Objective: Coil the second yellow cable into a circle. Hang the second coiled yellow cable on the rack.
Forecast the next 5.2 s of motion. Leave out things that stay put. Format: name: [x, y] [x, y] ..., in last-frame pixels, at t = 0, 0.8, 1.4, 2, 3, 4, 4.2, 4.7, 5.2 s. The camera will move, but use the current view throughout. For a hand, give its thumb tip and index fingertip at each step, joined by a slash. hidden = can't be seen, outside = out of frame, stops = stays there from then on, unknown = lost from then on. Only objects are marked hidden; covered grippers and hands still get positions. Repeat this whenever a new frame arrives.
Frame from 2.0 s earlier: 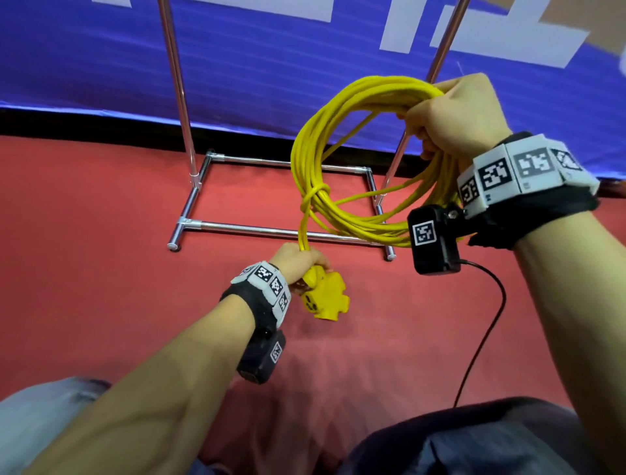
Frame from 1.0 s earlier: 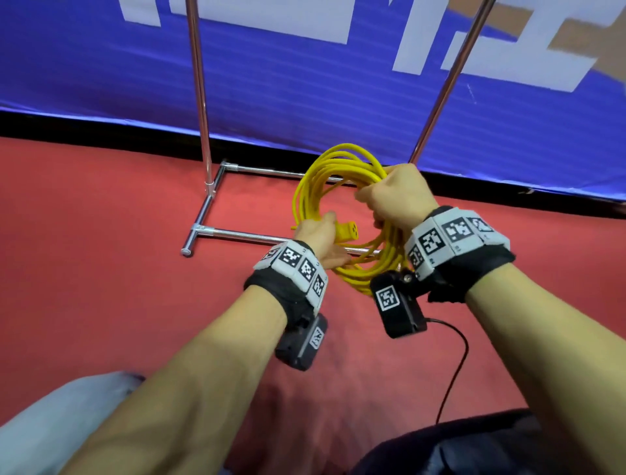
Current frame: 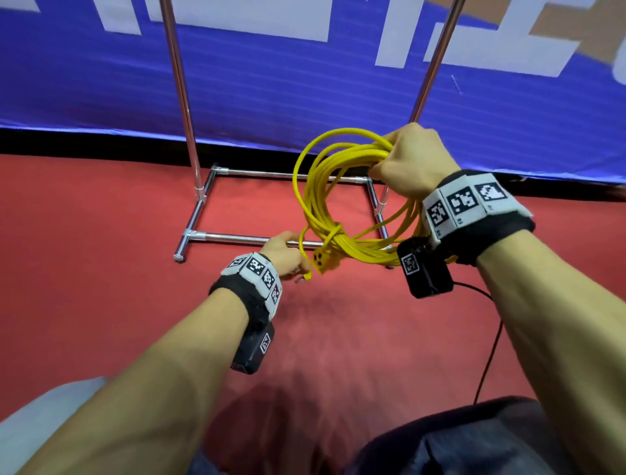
coiled yellow extension cable: [357, 201] [356, 205] [339, 155] [332, 126] [342, 13] [336, 122] [336, 126] [333, 138] [328, 143]
left hand: [305, 272]/[307, 245] [336, 198]/[331, 185] [290, 131]/[282, 129] [276, 125]/[265, 124] [302, 241]/[301, 234] [289, 144]/[287, 115] [313, 149]/[306, 107] [308, 159]/[287, 126] [307, 157]/[293, 149]
right hand: [375, 164]/[374, 168] [366, 167]/[353, 163] [400, 178]/[372, 172] [380, 117]/[372, 105] outside [347, 91]/[372, 100] [348, 100]/[373, 108] [343, 108]/[365, 127] [340, 114]/[353, 132]

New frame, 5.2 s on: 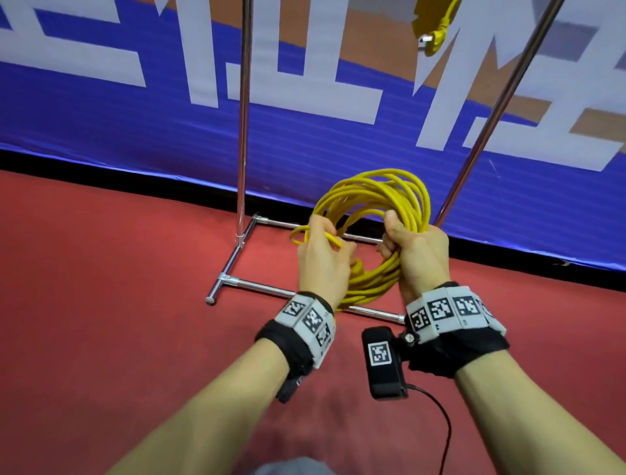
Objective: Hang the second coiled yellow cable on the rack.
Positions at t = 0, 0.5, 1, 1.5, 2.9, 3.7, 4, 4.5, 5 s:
coiled yellow extension cable: [370, 235] [363, 207] [377, 158] [385, 134] [375, 223] [365, 189] [354, 132] outside outside
left hand: [348, 242]/[337, 235] [361, 237]/[363, 221] [316, 287]/[315, 280] [315, 280]/[305, 258] [339, 225]/[346, 238] [327, 194]/[319, 181] [310, 138]/[305, 135] outside outside
right hand: [384, 213]/[394, 233] [385, 178]/[405, 200] [397, 126]/[407, 143] [408, 98]/[415, 118] [392, 197]/[408, 207] [387, 186]/[390, 184] [376, 116]/[385, 114] outside outside

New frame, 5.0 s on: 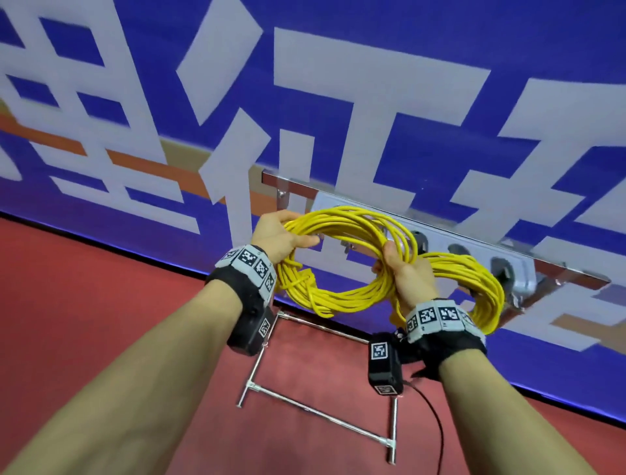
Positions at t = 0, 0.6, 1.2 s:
coiled yellow extension cable: [344, 261] [332, 256] [330, 255]
right hand: [382, 240]/[373, 268] [368, 235]/[374, 243] [353, 248]/[362, 243]

